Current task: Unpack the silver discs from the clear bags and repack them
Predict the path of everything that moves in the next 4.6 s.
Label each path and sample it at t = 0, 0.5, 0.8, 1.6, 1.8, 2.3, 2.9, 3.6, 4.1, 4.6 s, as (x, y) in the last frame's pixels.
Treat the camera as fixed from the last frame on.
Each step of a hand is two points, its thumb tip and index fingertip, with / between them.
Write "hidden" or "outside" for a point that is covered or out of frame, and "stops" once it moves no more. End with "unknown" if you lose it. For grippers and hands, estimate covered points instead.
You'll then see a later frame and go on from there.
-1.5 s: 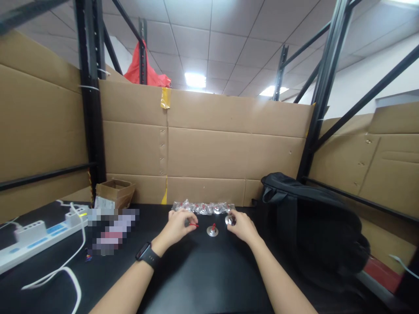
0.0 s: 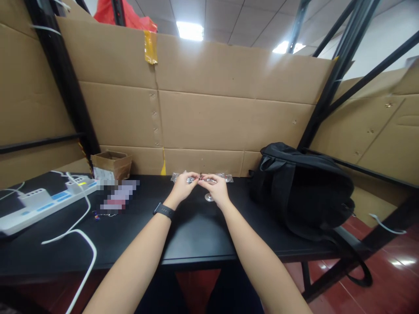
silver disc with red tip: (206, 180) (205, 179) (205, 180) (200, 192) (200, 193) (198, 197) (198, 189) (187, 178) (191, 177) (199, 177)
silver disc with red tip: (209, 197) (209, 197) (209, 197) (209, 197) (209, 197) (208, 197) (213, 180) (216, 182) (206, 177) (202, 176)
left hand: (199, 179)/(200, 179) (199, 178)/(200, 178) (201, 180)/(202, 180) (204, 194)/(206, 192) (207, 196)/(206, 195) (198, 195)/(198, 196) (199, 187)/(198, 188) (192, 176)/(191, 178) (195, 172)/(197, 174) (201, 175)/(202, 176)
right hand: (200, 184)/(202, 179) (202, 179)/(201, 179) (203, 180)/(203, 182) (205, 192)/(204, 193) (204, 191)/(204, 192) (211, 197)/(209, 194) (212, 179)/(211, 181) (215, 184)/(214, 186) (206, 177)/(204, 178) (205, 178)/(203, 179)

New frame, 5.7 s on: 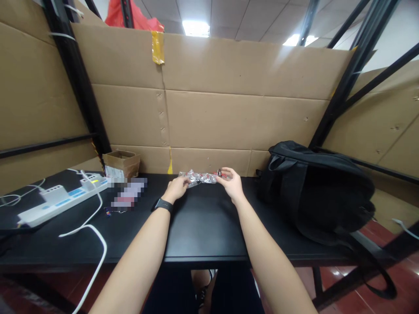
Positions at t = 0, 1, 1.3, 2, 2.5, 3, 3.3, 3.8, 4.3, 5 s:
silver disc with red tip: (223, 174) (214, 190) (214, 192) (211, 189) (208, 189) (206, 187) (206, 188) (208, 190) stops
silver disc with red tip: (225, 174) (215, 191) (214, 192) (212, 189) (208, 189) (206, 187) (207, 188) (209, 190) stops
clear plastic bag: (191, 181) (206, 190) (207, 191) (207, 189) (205, 189) (204, 188) (205, 189) (207, 191) (209, 190) (211, 189)
left hand: (187, 184)/(190, 183) (202, 193)/(204, 192) (200, 191)/(204, 191) (204, 194)/(206, 192) (202, 193)/(206, 188) (201, 194)/(208, 186) (202, 195)/(209, 188) (204, 198)/(213, 189) (203, 199)/(212, 190) (205, 190)/(207, 191)
right hand: (216, 177)/(222, 169) (211, 199)/(213, 195) (210, 200)/(214, 196) (209, 195)/(211, 195) (208, 194)/(208, 192) (206, 192)/(208, 191) (207, 192)/(209, 189) (211, 193)/(212, 189) (211, 190)/(213, 183) (219, 192)/(218, 192)

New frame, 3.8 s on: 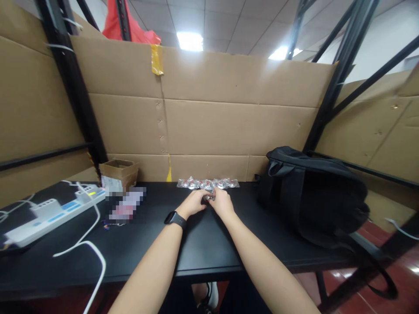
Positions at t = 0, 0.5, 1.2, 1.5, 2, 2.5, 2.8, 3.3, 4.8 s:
silver disc with red tip: (209, 197) (210, 197) (211, 196) (210, 198) (209, 199) (210, 194) (206, 194) hidden (175, 182)
silver disc with red tip: (209, 197) (210, 197) (212, 196) (211, 198) (210, 199) (211, 194) (207, 195) hidden (175, 182)
clear plastic bag: (208, 198) (210, 197) (212, 196) (211, 199) (210, 199) (210, 194) (207, 194) (175, 181) (174, 182)
left hand: (205, 205)/(214, 196) (205, 206)/(213, 197) (206, 197)/(208, 198) (203, 199)/(206, 190) (206, 206)/(206, 202) (205, 193)/(204, 196) (203, 193)/(201, 192) (173, 182)/(170, 182) (180, 228)/(185, 216)
right hand: (211, 200)/(213, 196) (212, 197)/(214, 190) (219, 198)/(218, 199) (218, 199)/(217, 193) (218, 202)/(212, 198) (215, 192)/(214, 196) (212, 192)/(211, 195) (211, 199)/(209, 196) (234, 226)/(233, 214)

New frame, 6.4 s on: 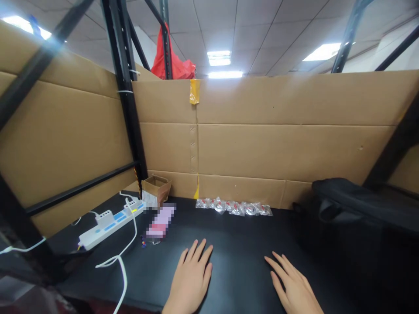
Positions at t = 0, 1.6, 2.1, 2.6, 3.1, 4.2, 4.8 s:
silver disc with red tip: (204, 204) (216, 218) (225, 221) (223, 230) (221, 231) (221, 236) (225, 233)
silver disc with red tip: (204, 204) (216, 218) (225, 222) (223, 230) (221, 232) (221, 237) (225, 234)
clear plastic bag: (203, 204) (218, 217) (226, 224) (225, 231) (224, 232) (226, 237) (226, 238)
left hand: (210, 265)/(214, 247) (214, 223)/(214, 220) (222, 219)/(224, 224) (222, 238)/(223, 221) (220, 243)/(227, 220) (216, 234)/(214, 223) (216, 225)/(215, 225)
right hand: (271, 276)/(266, 260) (246, 292)/(236, 265) (234, 229)/(231, 228) (237, 234)/(234, 233) (230, 235)/(226, 227) (240, 225)/(237, 224) (234, 221)/(231, 221)

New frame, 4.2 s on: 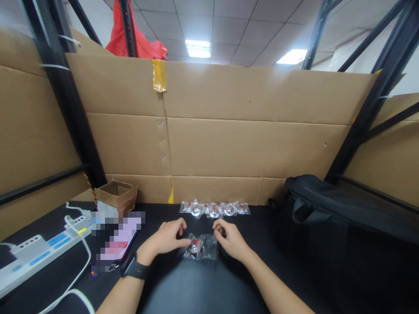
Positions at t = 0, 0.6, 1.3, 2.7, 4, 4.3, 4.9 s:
silver disc with red tip: (195, 248) (200, 243) (205, 248) (209, 255) stops
silver disc with red tip: (195, 249) (201, 243) (205, 249) stops
clear plastic bag: (201, 248) (202, 248) (209, 257) (188, 222) (156, 210) stops
clear bag of silver discs: (196, 209) (196, 209) (196, 209) (196, 209) (196, 209) (198, 212) (207, 223)
left hand: (190, 246)/(189, 232) (191, 235)/(189, 234) (199, 236)/(198, 238) (182, 217)/(182, 206) (199, 218)/(198, 214) (197, 219)/(196, 220) (205, 219)/(205, 216)
right hand: (217, 232)/(213, 232) (211, 228)/(208, 227) (212, 230)/(209, 223) (215, 225)/(215, 219) (226, 223)/(225, 219) (224, 225)/(223, 221) (216, 228)/(214, 217)

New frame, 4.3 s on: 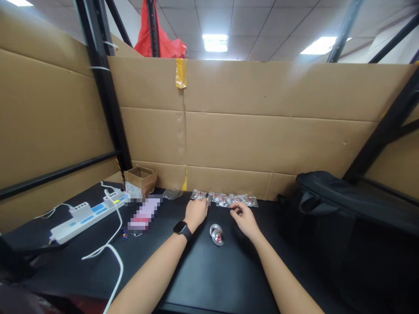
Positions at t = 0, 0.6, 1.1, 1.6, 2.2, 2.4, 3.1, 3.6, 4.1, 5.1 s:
clear bag of silver discs: (208, 199) (217, 207) (219, 208) (221, 206) (221, 208) (219, 210) (221, 209) (221, 216) (221, 211) (226, 211)
left hand: (208, 205)/(206, 206) (215, 204)/(215, 203) (218, 206)/(216, 203) (215, 204)/(214, 199) (214, 204)/(218, 200) (213, 203)/(217, 200) (215, 205)/(219, 202) (217, 208)/(221, 204) stops
right hand: (232, 211)/(231, 208) (225, 212)/(223, 203) (227, 209)/(226, 210) (230, 207)/(235, 204) (230, 208)/(235, 209) (228, 209)/(234, 207) (231, 208)/(239, 205) (224, 221)/(227, 208) (228, 215)/(229, 206) (227, 211)/(232, 201)

